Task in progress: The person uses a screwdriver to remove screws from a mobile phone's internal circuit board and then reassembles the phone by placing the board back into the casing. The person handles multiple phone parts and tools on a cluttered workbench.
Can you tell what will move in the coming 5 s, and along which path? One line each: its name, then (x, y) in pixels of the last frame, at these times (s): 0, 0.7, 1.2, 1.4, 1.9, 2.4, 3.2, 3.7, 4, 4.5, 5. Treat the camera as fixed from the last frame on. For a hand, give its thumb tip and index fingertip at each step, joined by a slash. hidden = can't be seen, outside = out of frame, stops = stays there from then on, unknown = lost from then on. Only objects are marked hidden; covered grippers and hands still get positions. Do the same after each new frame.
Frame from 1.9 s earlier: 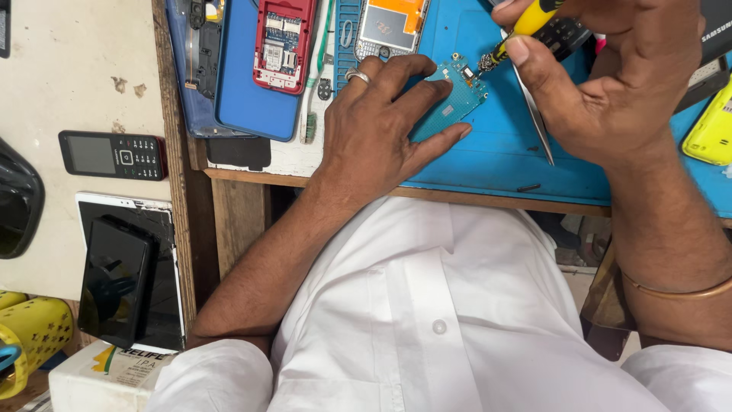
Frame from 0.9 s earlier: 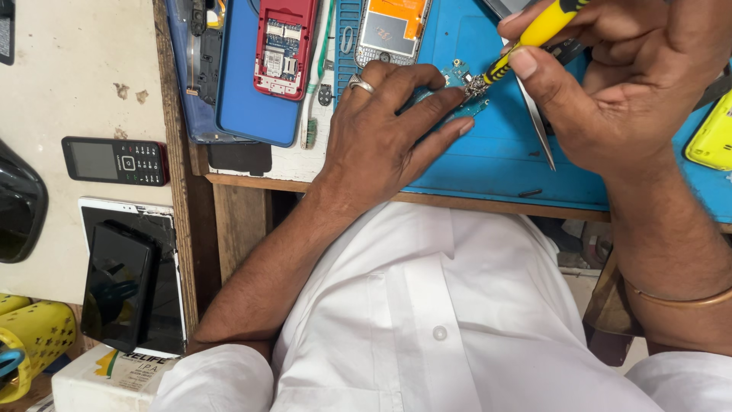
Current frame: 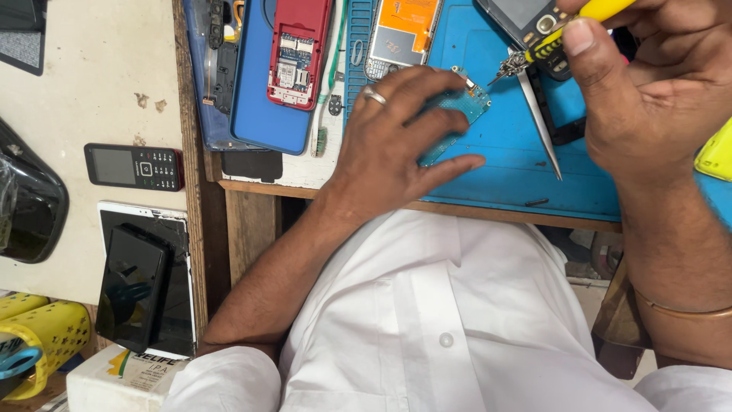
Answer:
phone circuit board: (448, 112) (436, 95) (436, 98) (437, 100) (438, 102) (436, 103) (432, 95) (434, 91) (444, 104) (447, 109) (429, 106)
yellow and black screwdriver: (589, 16) (614, 10) (553, 31) (537, 38) (524, 40) (520, 43) (525, 27) (541, 26) (548, 51) (547, 71) (519, 51)
left hand: (476, 165)/(456, 132) (444, 111)/(436, 81) (407, 91)/(409, 66) (412, 95)/(411, 75) (417, 94)/(417, 71) (421, 93)/(425, 70) (410, 81)/(417, 59) (430, 102)/(423, 73) (428, 115)/(433, 100) (438, 119)/(437, 110) (443, 139)/(447, 142)
right hand: (595, 39)/(608, 19) (600, 32)/(579, 25) (485, 103)/(500, 42) (471, 107)/(490, 50) (463, 109)/(488, 56) (467, 104)/(486, 64) (479, 104)/(491, 50) (483, 103)/(496, 60) (497, 108)/(504, 85) (485, 114)/(510, 98) (480, 112)/(491, 80)

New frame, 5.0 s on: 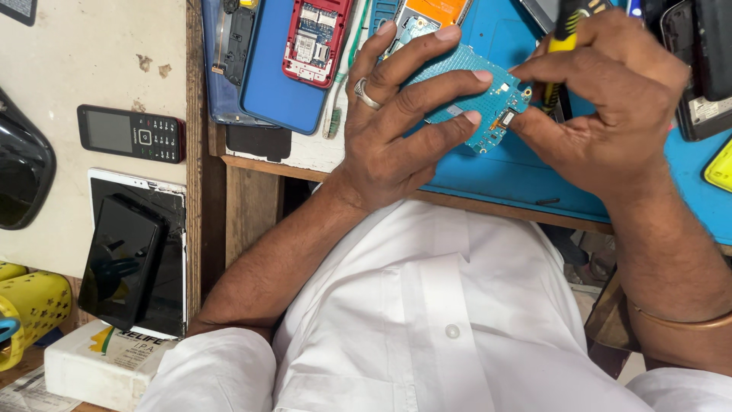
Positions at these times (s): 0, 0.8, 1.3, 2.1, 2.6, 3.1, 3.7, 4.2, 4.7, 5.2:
phone circuit board: (461, 94) (458, 77) (460, 78) (464, 86) (475, 94) (472, 92) (472, 92) (466, 82) (461, 75) (467, 81)
yellow and black screwdriver: (562, 45) (598, 25) (584, 43) (573, 35) (566, 45) (567, 42) (572, 34) (598, 9) (602, 10) (627, 25)
left hand: (473, 129)/(479, 132) (448, 95)/(446, 55) (454, 87)/(449, 53) (452, 87)/(455, 52) (467, 101)/(474, 62) (464, 96)/(469, 63) (467, 98)/(470, 64) (453, 79)/(457, 43) (439, 71)/(445, 34) (453, 78)/(454, 40)
right hand: (511, 104)/(528, 73) (525, 84)/(544, 53) (516, 90)/(533, 50) (511, 96)/(527, 43) (509, 99)/(530, 44) (510, 104)/(532, 46) (500, 96)/(539, 47) (534, 73)/(544, 45) (564, 64)/(547, 38) (618, 37)/(605, 12)

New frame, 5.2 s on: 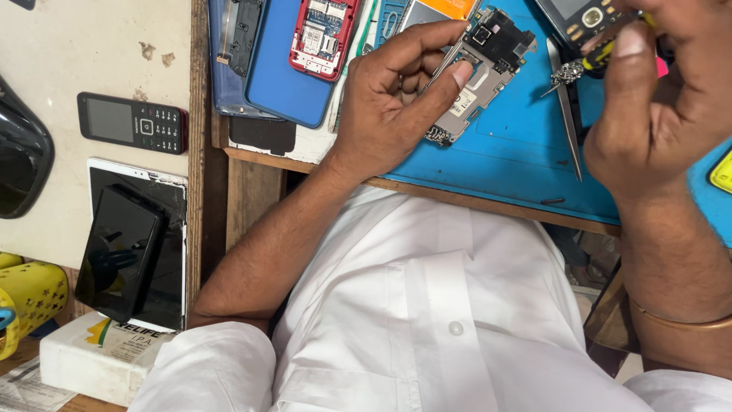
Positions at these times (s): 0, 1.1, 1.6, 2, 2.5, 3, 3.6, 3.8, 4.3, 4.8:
phone circuit board: (476, 77) (480, 80) (482, 81) (482, 83) (482, 83) (481, 88) (488, 98) stops
yellow and black screwdriver: (640, 23) (596, 22) (587, 27) (571, 41) (575, 36) (581, 33) (572, 32) (570, 32) (568, 33) (560, 41)
left hand: (461, 73)/(464, 34) (493, 112)/(485, 55) (493, 113)/(484, 60) (493, 114)/(484, 61) (493, 112)/(485, 63) (493, 119)/(490, 45) (500, 135)/(505, 49) stops
right hand: (631, 35)/(618, 8) (588, 58)/outside (573, 65)/(628, 13) (551, 67)/(616, 17) (567, 67)/(600, 44) (594, 60)/(632, 38) (609, 52)/(649, 17) (598, 46)/(637, 22) (588, 60)/(630, 24) (556, 72)/(600, 28)

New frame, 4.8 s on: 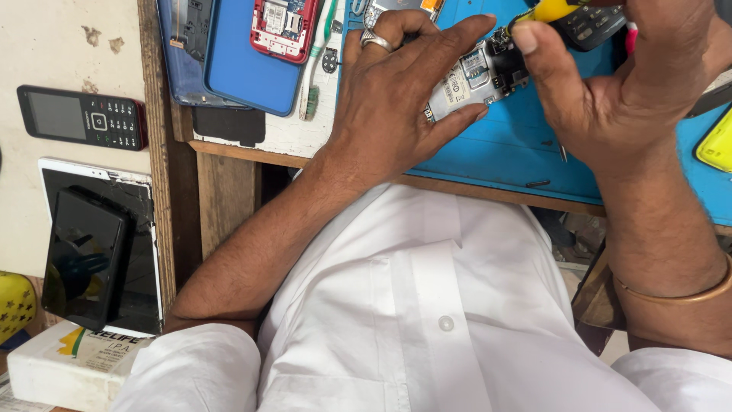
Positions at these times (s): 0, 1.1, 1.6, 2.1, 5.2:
yellow and black screwdriver: (551, 9) (520, 16) (509, 16) (515, 18) hidden
left hand: (488, 115)/(489, 18) (483, 107)/(478, 19) (483, 106)/(479, 16) (484, 115)/(476, 15) (505, 43)/(516, 30)
right hand: (546, 45)/outside (564, 28)/outside (575, 20)/outside (572, 24)/outside (606, 22)/outside

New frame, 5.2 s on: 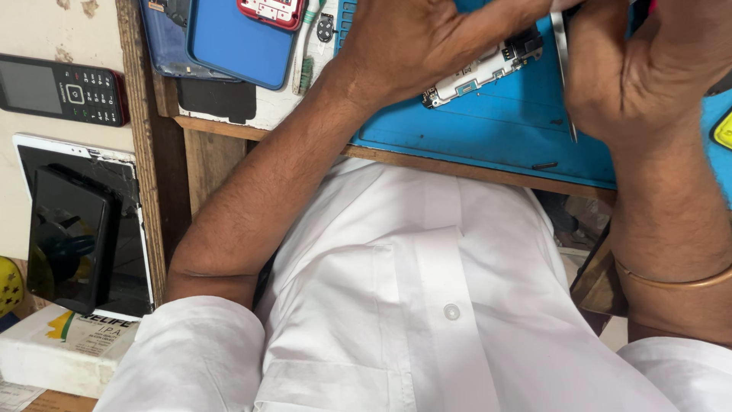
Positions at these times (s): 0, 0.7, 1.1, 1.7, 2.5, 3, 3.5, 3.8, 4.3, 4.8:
phone circuit board: (480, 66) (481, 66) (482, 56) (481, 54) (469, 33) (469, 32) (469, 31) (469, 33) (471, 38) (485, 39)
yellow and black screwdriver: hidden hidden hidden hidden outside (567, 2) (573, 0) (579, 2) (587, 3) (595, 0)
left hand: (523, 14)/outside (531, 8)/(494, 31) unknown
right hand: outside (620, 8)/outside (666, 4)/outside (698, 11)/outside (617, 10)/outside (618, 18)/outside (610, 26)/outside (605, 33)/outside (608, 28)/outside (637, 26)/outside

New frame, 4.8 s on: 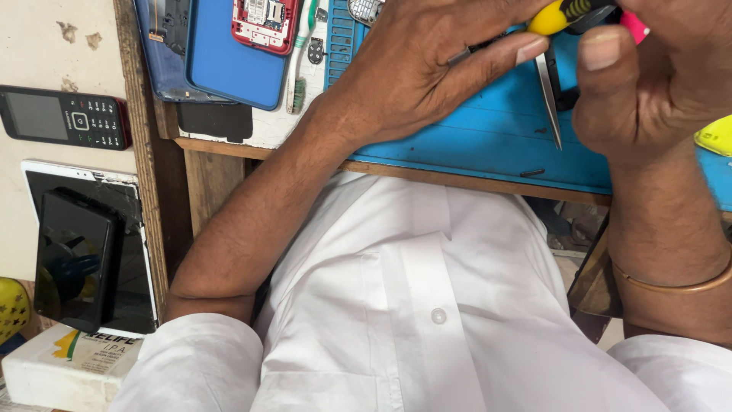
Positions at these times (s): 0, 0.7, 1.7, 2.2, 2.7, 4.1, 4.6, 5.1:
phone circuit board: (460, 55) hidden (419, 181) (450, 87) (463, 41) (453, 36) (457, 42) (470, 19)
yellow and black screwdriver: (549, 19) (426, 217) (451, 178) (509, 72) (536, 25) (555, 13) (561, 8) outside
left hand: (520, 63)/(551, 5) (427, 227)/(420, 215) (451, 192)/(450, 172) (498, 97)/(510, 68) (530, 59)/(528, 28) (458, 76)/outside (461, 83)/outside (462, 33)/outside
right hand: (591, 40)/outside (430, 221)/(430, 197) (459, 186)/(457, 161) (540, 94)/(530, 43) (578, 53)/outside (690, 6)/outside (683, 2)/outside outside

